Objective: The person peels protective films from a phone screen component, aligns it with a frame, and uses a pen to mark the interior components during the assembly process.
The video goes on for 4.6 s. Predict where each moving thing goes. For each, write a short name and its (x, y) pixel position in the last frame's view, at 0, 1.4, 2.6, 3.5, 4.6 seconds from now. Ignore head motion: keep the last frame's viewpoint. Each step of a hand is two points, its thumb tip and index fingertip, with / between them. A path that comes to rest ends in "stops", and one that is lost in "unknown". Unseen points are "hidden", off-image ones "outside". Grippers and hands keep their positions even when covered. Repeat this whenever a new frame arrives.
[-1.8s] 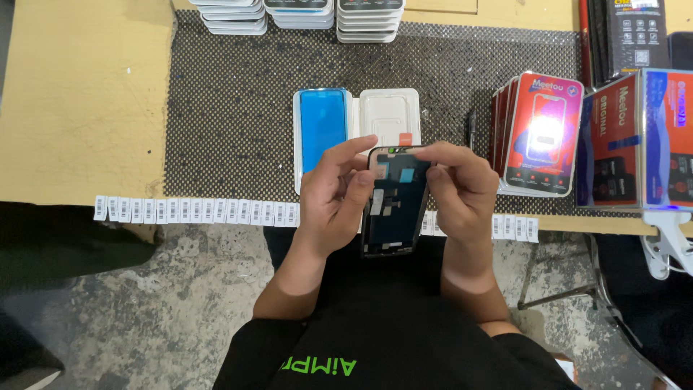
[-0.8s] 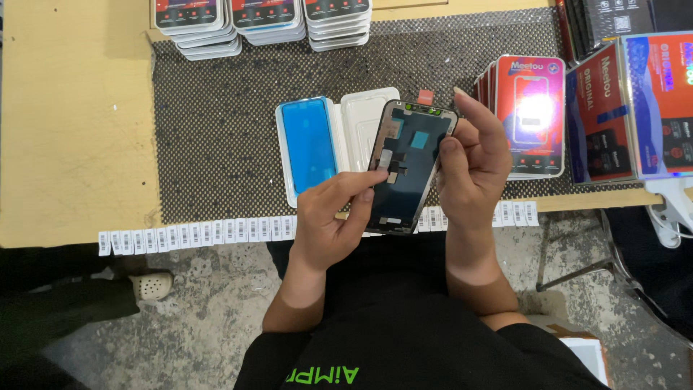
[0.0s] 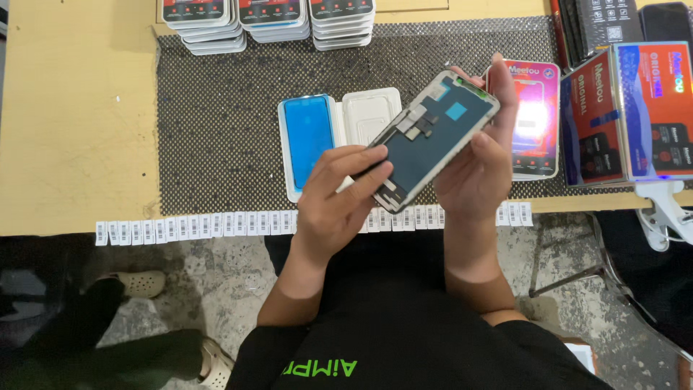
black phone screen assembly: (430, 141) (369, 110) (378, 149) (385, 157) (374, 157)
left hand: (376, 178)/(389, 167) (337, 173)/(340, 145) (311, 200)/(276, 148) (310, 197)/(280, 150) (304, 203)/(275, 150)
right hand: (475, 133)/(500, 62) (442, 189)/(446, 178) (470, 209)/(463, 200) (475, 229)/(469, 219) (484, 171)/(474, 166)

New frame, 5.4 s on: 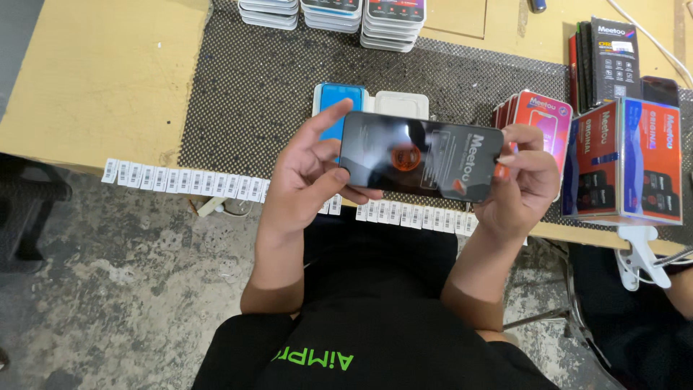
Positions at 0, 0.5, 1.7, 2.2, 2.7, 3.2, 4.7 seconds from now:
black phone screen assembly: (421, 157) (413, 172) (418, 168) (421, 172) (420, 176) (403, 173) (374, 118)
left hand: (348, 169)/(345, 103) (343, 186)/(374, 126) (361, 152)/(383, 136) (360, 163)/(381, 142) (363, 166)/(383, 146) (354, 155)/(374, 138) (327, 130)/(339, 98)
right hand: (504, 166)/(505, 164) (492, 188)/(496, 181) (503, 152)/(498, 151) (503, 155)/(503, 155) (509, 162)/(507, 160) (481, 189)/(488, 195) (531, 147)/(532, 154)

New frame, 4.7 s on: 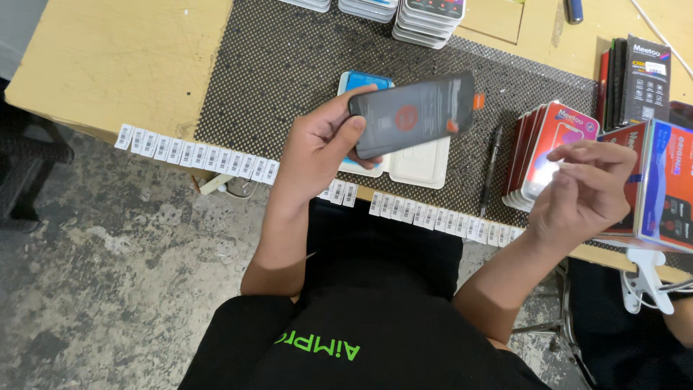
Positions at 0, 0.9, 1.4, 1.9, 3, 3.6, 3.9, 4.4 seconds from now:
black phone screen assembly: (412, 115) (453, 100) (455, 102) (467, 109) (482, 113) (486, 121) (490, 123) (480, 121)
left hand: (363, 121)/(377, 89) (410, 143)/(410, 96) (407, 147)/(408, 97) (414, 155)/(416, 106) (445, 159)/(451, 136) (442, 144)/(454, 159) (435, 139)/(462, 154) (438, 148)/(453, 123)
right hand: (563, 161)/(564, 169) (413, 204)/(409, 140) (429, 202)/(426, 142) (537, 153)/(569, 108) (457, 145)/(457, 141) (464, 155)/(460, 143) stops

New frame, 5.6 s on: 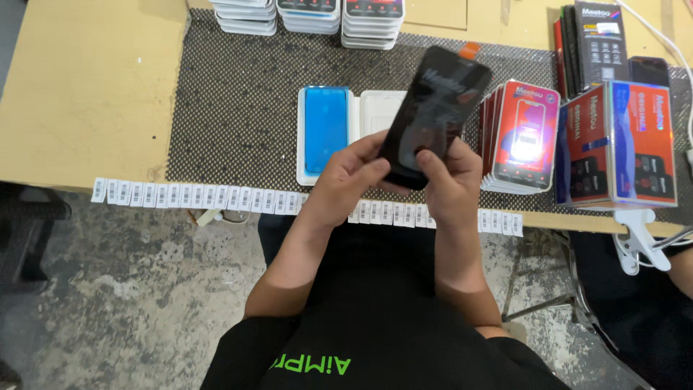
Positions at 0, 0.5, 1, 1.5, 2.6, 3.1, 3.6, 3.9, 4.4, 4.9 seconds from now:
black phone screen assembly: (433, 117) (399, 121) (366, 141) (412, 176) (406, 183) (396, 185) (377, 194) (369, 193) (373, 180) (372, 154)
left hand: (385, 163)/(400, 132) (381, 151)/(362, 97) (342, 145)/(374, 134) (400, 190)/(418, 194) (405, 205)/(419, 195) (396, 199)/(417, 174) (368, 199)/(390, 170) (359, 197)/(373, 159) (361, 183)/(371, 144) (350, 162)/(350, 130)
right hand: (422, 151)/(422, 149) (397, 152)/(398, 127) (387, 183)/(388, 151) (427, 166)/(435, 145) (428, 166)/(429, 158) (423, 155)/(412, 156) (401, 158)/(398, 159) (393, 157)/(388, 158) (393, 164)/(393, 152) (377, 150)/(377, 156)

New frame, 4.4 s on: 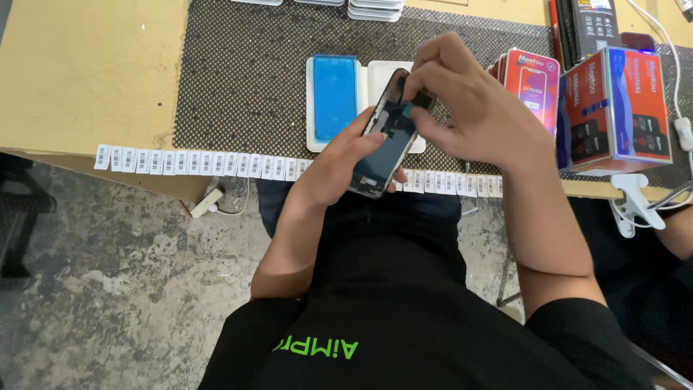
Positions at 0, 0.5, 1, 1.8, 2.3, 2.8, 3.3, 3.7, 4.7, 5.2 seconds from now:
black phone screen assembly: (390, 134) (386, 115) (382, 114) (393, 120) (418, 131) (415, 137) (421, 145) (415, 143) (409, 145) (407, 151)
white barcode sticker: (521, 190) (521, 190) (521, 190) (521, 190) (521, 190) (540, 183) (427, 146) (417, 139) (411, 142) (411, 147)
left hand: (382, 132)/(385, 104) (366, 118)/(361, 95) (361, 117)/(371, 78) (393, 134)/(404, 112) (415, 147)/(432, 124) (414, 150)/(422, 126) (418, 166)/(430, 139) (408, 159)/(421, 149) (407, 162)/(422, 136) (400, 164)/(415, 144)
right hand: (413, 111)/(413, 101) (398, 99)/(398, 105) (379, 133)/(380, 131) (479, 166)/(471, 157) (533, 195)/(526, 204) (544, 189)/(542, 192) (431, 139)/(446, 138) (417, 133)/(437, 136) (413, 131)/(470, 61) (438, 127)/(490, 59)

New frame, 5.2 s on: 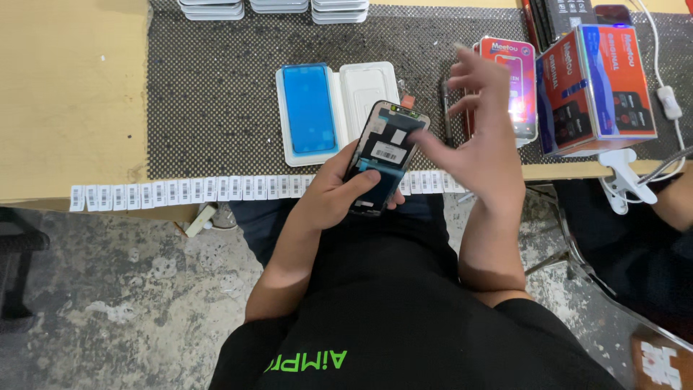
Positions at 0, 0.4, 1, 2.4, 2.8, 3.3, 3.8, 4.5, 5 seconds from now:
black phone screen assembly: (386, 157) (373, 148) (370, 149) (386, 166) (385, 164) (387, 163) (387, 163) (387, 163) (369, 148)
white barcode sticker: (389, 153) (375, 143) (371, 142) (387, 161) (387, 158) (389, 159) (389, 159) (389, 157) (372, 139)
black and clear pen: (445, 106) (445, 106) (410, 112) (495, 200) (496, 193) (499, 189) (502, 191) (503, 188) (412, 123)
left hand: (379, 173)/(394, 148) (364, 164)/(384, 142) (362, 167)/(380, 146) (380, 188)/(398, 162) (382, 184)/(398, 159) (383, 184)/(400, 162) (385, 184)/(400, 159) (384, 182)/(399, 156) (355, 159)/(376, 132)
right hand: (413, 130)/(459, 55) (428, 133)/(436, 112) (415, 153)/(423, 126) (405, 172)/(424, 171) (402, 169)/(421, 171) (406, 169)/(427, 169) (408, 166)/(426, 167) (410, 166)/(428, 170) (418, 136)/(423, 136)

